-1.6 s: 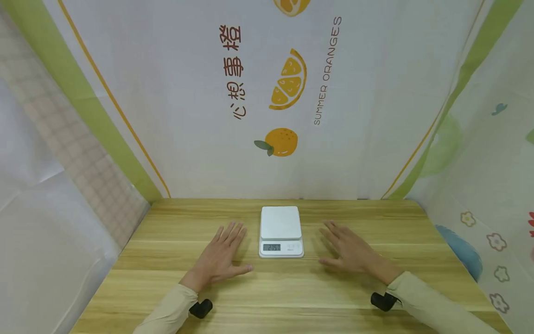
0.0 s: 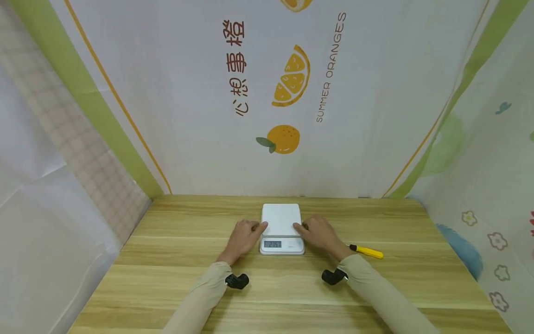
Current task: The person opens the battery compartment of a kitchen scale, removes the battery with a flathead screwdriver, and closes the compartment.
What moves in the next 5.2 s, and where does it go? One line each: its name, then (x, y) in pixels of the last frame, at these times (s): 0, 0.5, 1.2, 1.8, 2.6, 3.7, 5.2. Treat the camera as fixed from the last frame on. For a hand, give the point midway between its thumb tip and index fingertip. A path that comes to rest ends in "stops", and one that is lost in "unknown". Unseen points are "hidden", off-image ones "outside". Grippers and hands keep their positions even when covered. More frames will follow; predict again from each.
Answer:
white kitchen scale: (281, 229) (281, 229) (281, 228) (280, 225) (282, 214) (281, 221) (284, 240)
right hand: (296, 231) (297, 231) (293, 230) (295, 224) (296, 217) (301, 227) (301, 236)

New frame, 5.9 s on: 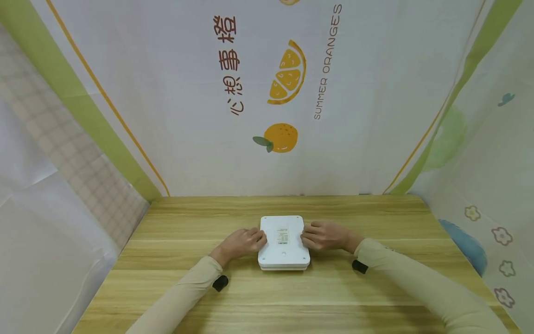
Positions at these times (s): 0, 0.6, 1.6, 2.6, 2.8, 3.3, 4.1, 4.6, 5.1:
white battery compartment cover: (270, 238) (270, 240) (270, 239) (268, 241) (271, 240) (280, 241) (285, 243) stops
left hand: (257, 235) (254, 236) (261, 218) (252, 226) (249, 232) (252, 246) (258, 255) (257, 251) (257, 250)
right hand: (300, 237) (302, 238) (301, 268) (308, 251) (310, 238) (307, 220) (305, 217) (290, 221) (281, 236)

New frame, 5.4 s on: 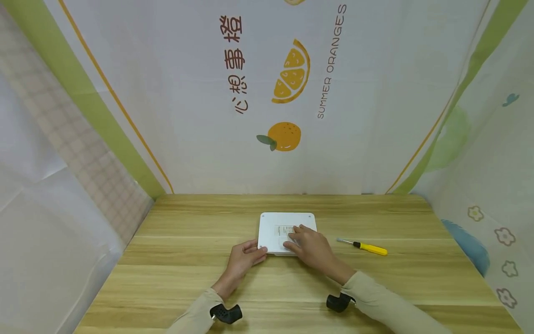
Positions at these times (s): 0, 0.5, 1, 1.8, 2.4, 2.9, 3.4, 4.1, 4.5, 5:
white battery compartment cover: (283, 241) (283, 241) (284, 240) (302, 221) (350, 210) (357, 221) stops
right hand: (282, 241) (283, 244) (284, 243) (302, 221) (351, 209) (360, 221) unknown

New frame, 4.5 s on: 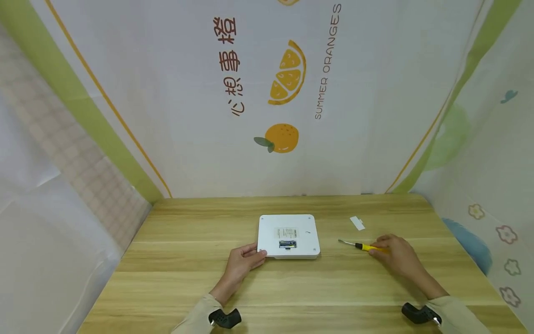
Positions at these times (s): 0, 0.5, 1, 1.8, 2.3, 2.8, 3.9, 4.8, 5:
yellow-handled flathead screwdriver: (366, 247) (370, 242) (354, 223) (316, 228) (312, 231) (305, 232) (321, 239) stops
right hand: (367, 251) (368, 241) (354, 222) (314, 223) (307, 227) (303, 228) (326, 233) (327, 233) (328, 229)

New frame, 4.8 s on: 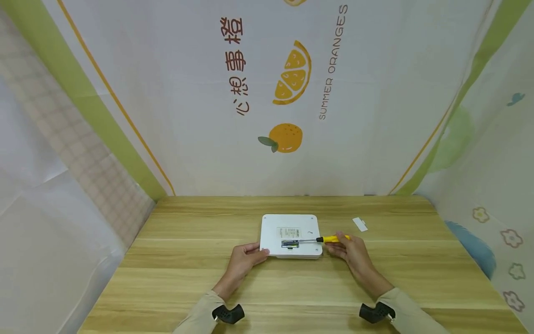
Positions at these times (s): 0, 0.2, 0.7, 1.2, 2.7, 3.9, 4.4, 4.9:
yellow-handled flathead screwdriver: (325, 239) (326, 235) (322, 236) (315, 232) (317, 231) (325, 239) (351, 222) (368, 236)
right hand: (330, 234) (331, 229) (322, 231) (314, 229) (313, 232) (326, 239) (354, 226) (375, 233)

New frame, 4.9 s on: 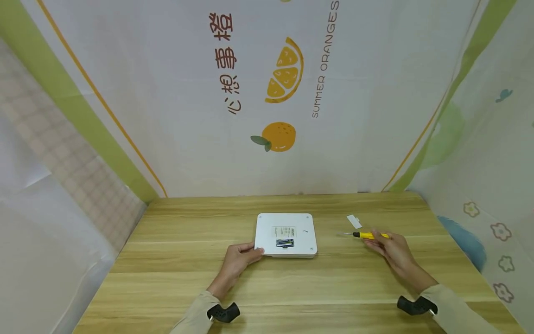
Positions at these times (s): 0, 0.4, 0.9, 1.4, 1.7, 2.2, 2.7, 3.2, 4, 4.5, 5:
yellow-handled flathead screwdriver: (363, 236) (364, 236) (365, 243) (367, 246) (374, 249) stops
small blue battery: (285, 240) (285, 240) (285, 240) (285, 240) (285, 240) (285, 240) (285, 241) (285, 241) (304, 221) (327, 220) (327, 226)
right hand: (369, 231) (369, 235) (368, 247) (368, 244) (360, 230) (305, 230) (288, 241) (287, 243) (305, 223) (327, 221) (327, 228)

